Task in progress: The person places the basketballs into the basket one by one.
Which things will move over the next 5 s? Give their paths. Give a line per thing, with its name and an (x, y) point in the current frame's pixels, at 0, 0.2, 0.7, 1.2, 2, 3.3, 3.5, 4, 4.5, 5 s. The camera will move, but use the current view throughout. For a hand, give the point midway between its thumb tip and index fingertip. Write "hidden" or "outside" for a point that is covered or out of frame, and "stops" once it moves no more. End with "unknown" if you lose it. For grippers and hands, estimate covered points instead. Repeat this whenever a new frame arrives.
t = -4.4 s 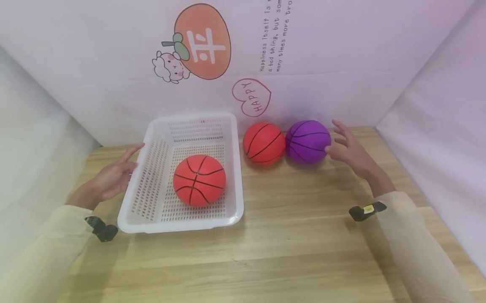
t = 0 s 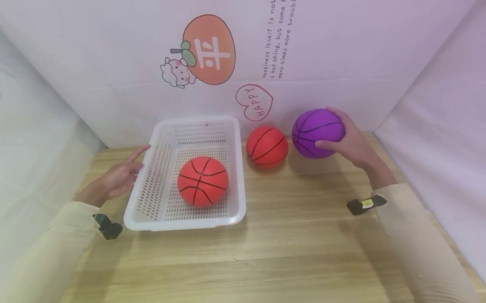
purple toy basketball: (318, 134) (317, 131) (310, 127) (299, 123) (284, 120) (260, 118) (256, 118) (244, 118) (235, 119) (225, 120)
right hand: (328, 125) (327, 123) (319, 119) (308, 115) (290, 112) (267, 110) (263, 109) (248, 109) (240, 111) (230, 111)

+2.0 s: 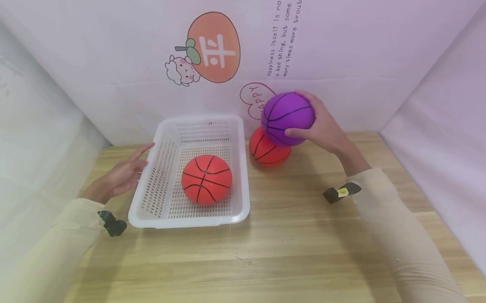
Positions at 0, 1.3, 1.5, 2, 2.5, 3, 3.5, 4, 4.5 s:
purple toy basketball: (289, 119) (264, 117) (260, 117) (247, 116) (239, 118) (228, 119) (219, 121) (215, 126) (213, 132)
right hand: (295, 111) (271, 108) (267, 108) (253, 107) (244, 109) (234, 109) (225, 113) (218, 117) (213, 125)

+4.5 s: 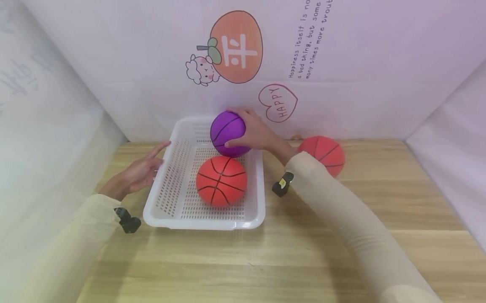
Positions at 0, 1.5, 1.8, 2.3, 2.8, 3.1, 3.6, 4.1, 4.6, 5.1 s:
purple toy basketball: (231, 134) (227, 145) (228, 144) (229, 146) (227, 149) stops
right hand: (231, 126) (229, 136) (230, 136) (234, 133) (238, 130) (240, 129) (245, 128) (253, 127) (263, 127) (275, 128)

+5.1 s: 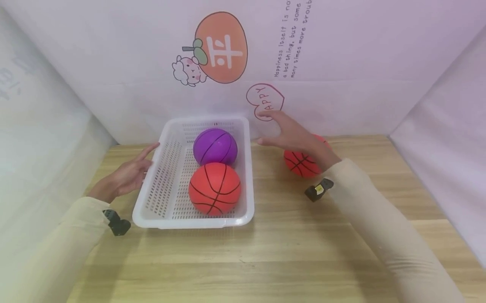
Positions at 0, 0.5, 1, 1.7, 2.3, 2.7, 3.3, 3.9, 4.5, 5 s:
right hand: (262, 127) (273, 125) (284, 123) (306, 125) (326, 129) (334, 134) (339, 145) (334, 146) (325, 145) (313, 146)

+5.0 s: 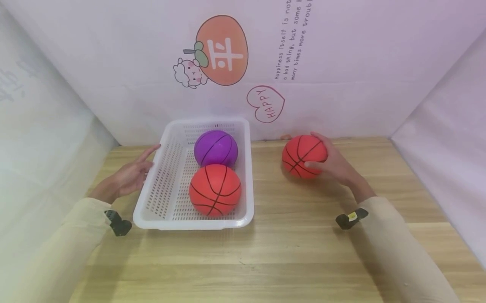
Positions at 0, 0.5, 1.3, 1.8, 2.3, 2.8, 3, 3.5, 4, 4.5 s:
red toy basketball: (305, 157) (305, 156) (299, 152) (292, 144) (282, 137) (264, 132) (254, 131) (228, 131) (208, 133) (187, 136)
right hand: (314, 148) (312, 147) (307, 143) (300, 135) (289, 127) (270, 123) (262, 122) (231, 123) (212, 124) (190, 128)

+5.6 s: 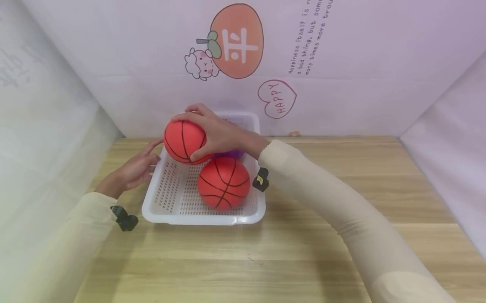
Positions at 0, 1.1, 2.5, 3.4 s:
left hand: (167, 148) (167, 148) (161, 151) (157, 153)
right hand: (185, 140) (182, 149) (202, 138) (255, 131)

